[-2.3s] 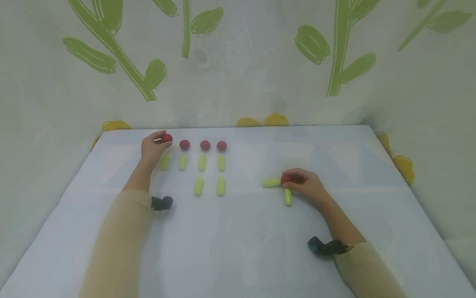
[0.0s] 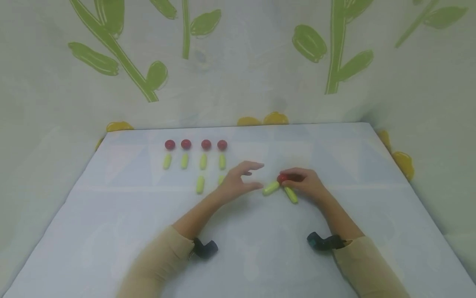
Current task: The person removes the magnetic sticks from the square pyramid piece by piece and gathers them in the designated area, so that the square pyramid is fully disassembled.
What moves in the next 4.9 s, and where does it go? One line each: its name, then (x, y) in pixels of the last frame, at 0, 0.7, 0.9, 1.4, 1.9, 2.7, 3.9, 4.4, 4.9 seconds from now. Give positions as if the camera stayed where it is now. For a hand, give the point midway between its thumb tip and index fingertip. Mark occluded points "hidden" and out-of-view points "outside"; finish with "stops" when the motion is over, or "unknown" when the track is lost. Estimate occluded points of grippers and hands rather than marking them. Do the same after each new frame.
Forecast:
yellow-green magnetic stick: (271, 188) (272, 194) (273, 194) (270, 198) (257, 196) (209, 183) (182, 183) stops
yellow-green magnetic stick: (291, 195) (293, 196) (294, 196) (291, 197) (289, 196) (289, 196) (288, 197) (286, 196) (281, 195)
left hand: (262, 175) (274, 197) (274, 197) (271, 201) (257, 198) (210, 185) (182, 184) (179, 181) (197, 181)

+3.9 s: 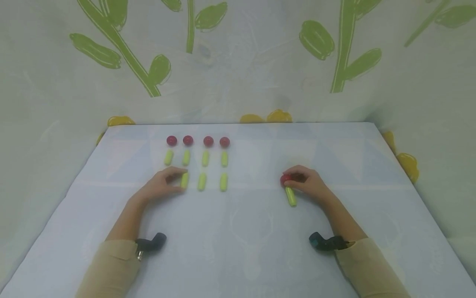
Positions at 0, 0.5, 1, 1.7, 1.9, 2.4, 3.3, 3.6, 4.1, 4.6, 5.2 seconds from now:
yellow-green magnetic stick: (291, 196) (289, 195) (283, 195) (282, 193) (282, 193) (283, 195) (281, 199) (281, 199) (270, 193) (244, 186) (204, 180)
red magnetic ball: (286, 180) (286, 179) (287, 179) (287, 178) (287, 178) (287, 179) (285, 176) (285, 177) (284, 174) (279, 165) (265, 152)
left hand: (184, 181) (181, 178) (199, 178) (255, 184) (270, 189) (284, 198) (283, 201) (283, 202) (271, 194) (244, 186) (204, 181)
right hand: (283, 180) (283, 179) (283, 179) (283, 179) (283, 178) (285, 178) (285, 175) (283, 177) (282, 174) (277, 165) (262, 151)

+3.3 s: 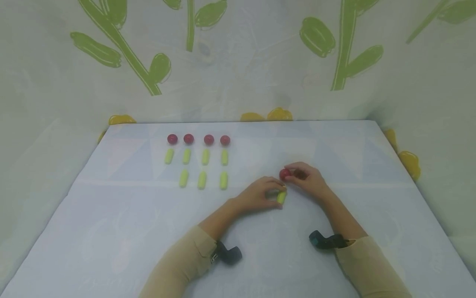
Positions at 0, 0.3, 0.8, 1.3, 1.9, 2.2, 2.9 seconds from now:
yellow-green magnetic stick: (281, 197) (281, 198) (270, 191) (244, 184) (204, 178) (183, 177) (164, 179)
red magnetic ball: (286, 175) (285, 175) (284, 172) (279, 164) (265, 151) (254, 145) (241, 141)
left hand: (283, 199) (283, 200) (271, 192) (244, 185) (204, 179) (182, 177) (162, 179)
right hand: (285, 174) (283, 176) (282, 172) (277, 164) (263, 150) (251, 145) (239, 139)

